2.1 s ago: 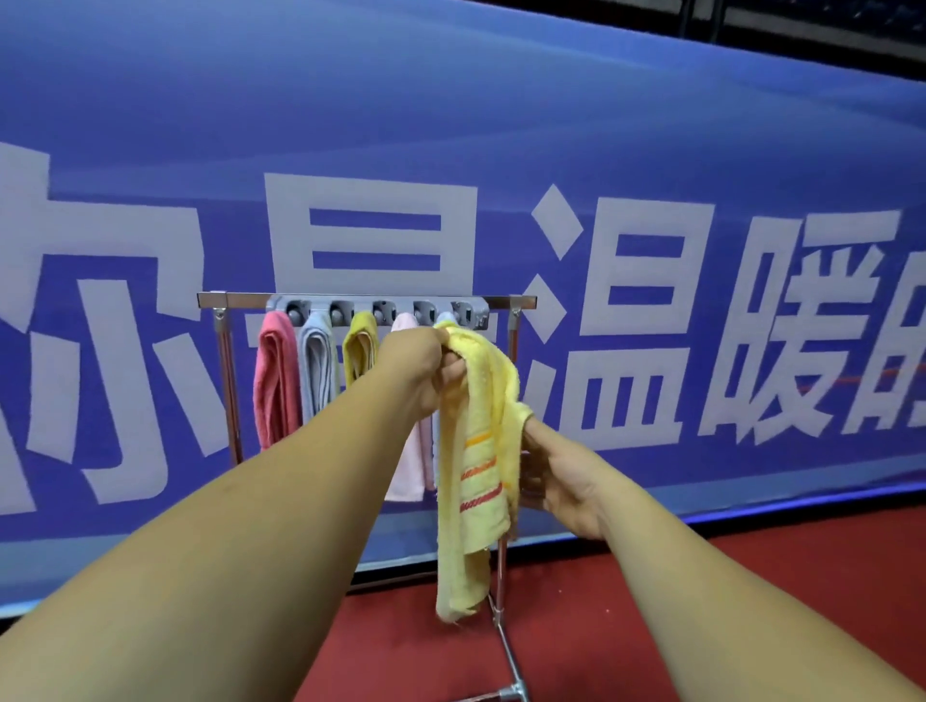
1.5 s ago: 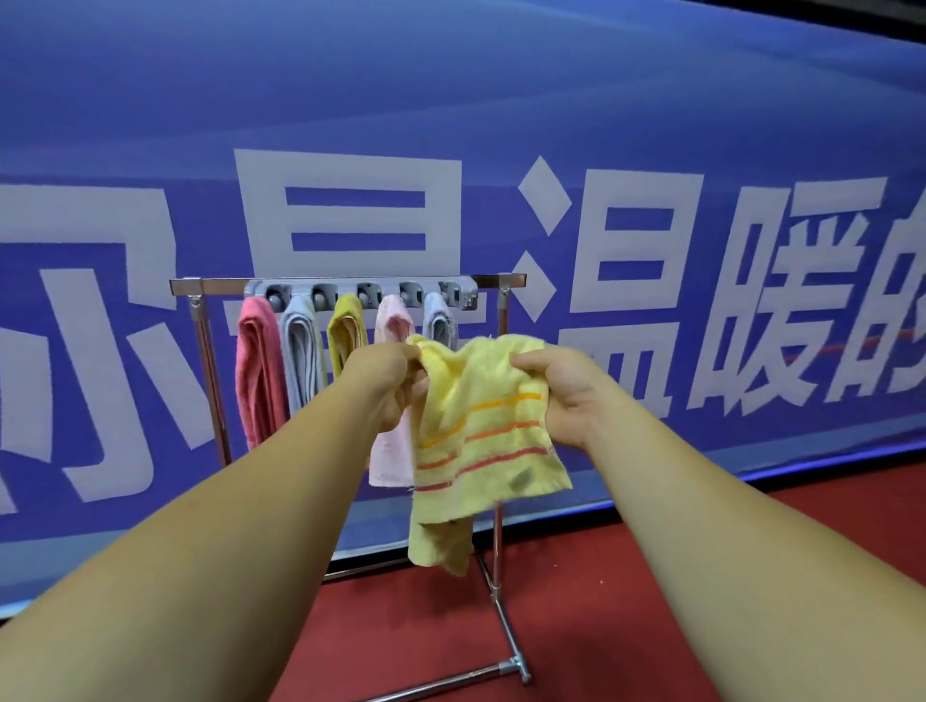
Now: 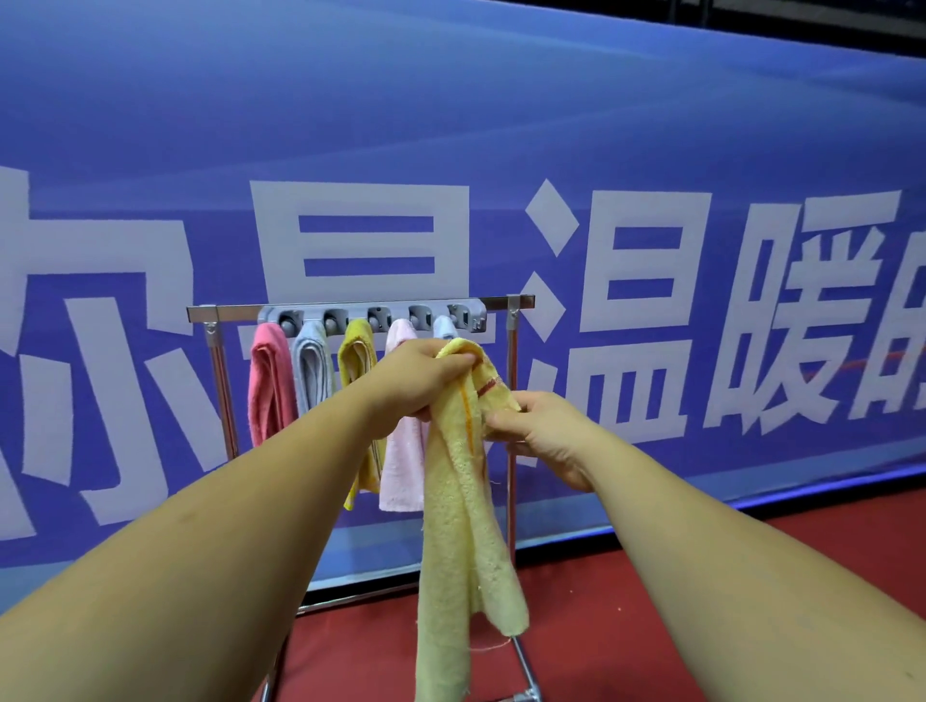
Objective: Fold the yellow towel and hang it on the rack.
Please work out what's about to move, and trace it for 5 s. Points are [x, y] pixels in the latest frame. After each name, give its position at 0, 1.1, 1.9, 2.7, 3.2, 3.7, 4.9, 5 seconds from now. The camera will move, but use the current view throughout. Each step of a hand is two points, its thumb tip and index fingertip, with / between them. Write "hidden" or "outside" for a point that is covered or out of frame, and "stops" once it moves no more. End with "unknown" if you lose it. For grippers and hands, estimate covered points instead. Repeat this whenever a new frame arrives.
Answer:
yellow striped towel: [463, 507] [505, 521] [461, 543] [501, 553] [479, 543] [481, 529] [497, 537] [497, 542]
left hand: [474, 352]/[476, 367] [434, 321]/[450, 338] [411, 380]/[411, 384] [492, 397]/[481, 389] [456, 377]/[455, 373] [433, 371]/[428, 371] [448, 378]/[440, 383] [451, 383]/[442, 385]
right hand: [482, 419]/[478, 419] [517, 418]/[529, 435] [534, 394]/[523, 392] [481, 378]/[499, 388] [513, 437]/[535, 445] [531, 365]/[540, 360] [538, 365]/[538, 378] [539, 367]/[537, 377]

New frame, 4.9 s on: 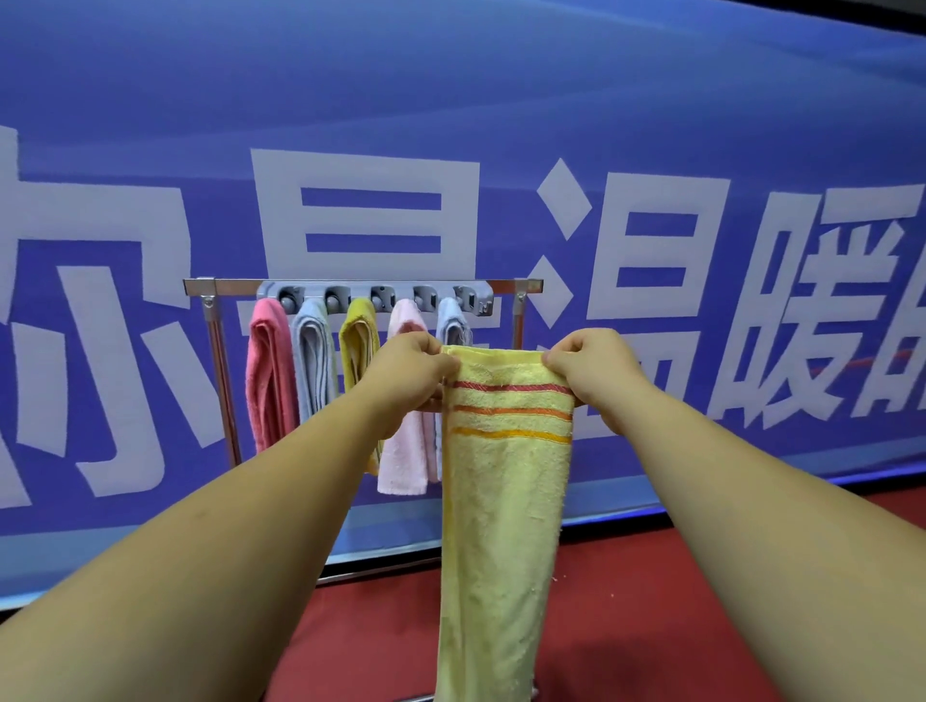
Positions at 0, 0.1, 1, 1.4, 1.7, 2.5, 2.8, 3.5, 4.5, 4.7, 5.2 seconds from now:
yellow striped towel: [501, 528] [500, 533] [500, 539] [508, 540] [504, 532] [514, 528] [507, 518] [522, 491] [518, 520] [499, 599] [492, 534]
left hand: [455, 362]/[446, 368] [457, 368]/[448, 370] [506, 373]/[496, 369] [516, 376]/[503, 372] [506, 366]/[505, 361] [510, 361]/[501, 350] [517, 383]/[510, 367] [507, 436]/[493, 415] [497, 459]/[498, 457] [489, 497]/[495, 495] [469, 440]/[451, 443]
right hand: [549, 352]/[549, 366] [549, 355]/[547, 365] [521, 350]/[523, 337] [531, 337]/[521, 337] [534, 370]/[533, 352] [515, 353]/[504, 346] [521, 348]/[503, 343] [547, 317]/[535, 312] [558, 356]/[571, 376] [543, 492]/[554, 525] [500, 470]/[492, 466]

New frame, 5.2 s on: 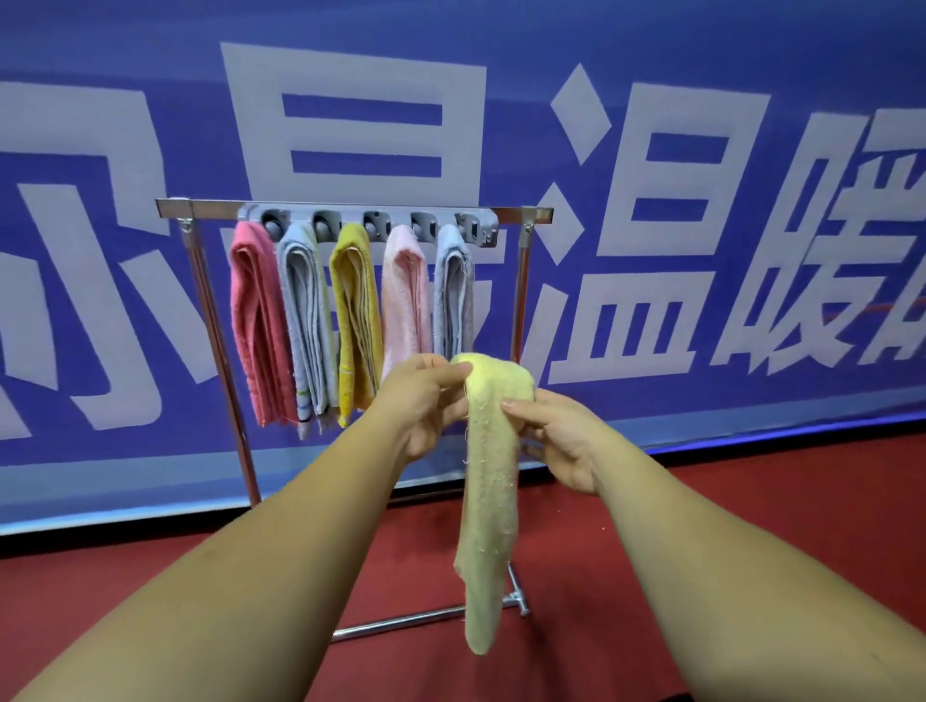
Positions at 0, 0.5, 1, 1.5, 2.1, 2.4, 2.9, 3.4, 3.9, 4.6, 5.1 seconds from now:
yellow striped towel: [492, 470] [527, 443] [541, 435] [506, 467] [503, 407] [507, 381] [499, 347] [527, 394] [564, 416] [554, 345] [558, 325]
left hand: [470, 375]/[450, 377] [508, 357]/[511, 383] [535, 410]/[517, 397] [506, 383]/[514, 371] [500, 371]/[479, 293] [488, 335]/[450, 263] [480, 300]/[449, 242] [528, 337]/[532, 264] [483, 272]/[495, 284] [553, 272]/[574, 263] [538, 265]/[544, 267]
right hand: [501, 407]/[493, 403] [532, 326]/[524, 328] [567, 321]/[561, 319] [529, 410]/[524, 417] [513, 409]/[509, 390] [516, 444]/[506, 422] [561, 527]/[560, 515] [545, 275]/[523, 305] [546, 297]/[540, 309] [596, 255]/[578, 260] [568, 244]/[567, 237]

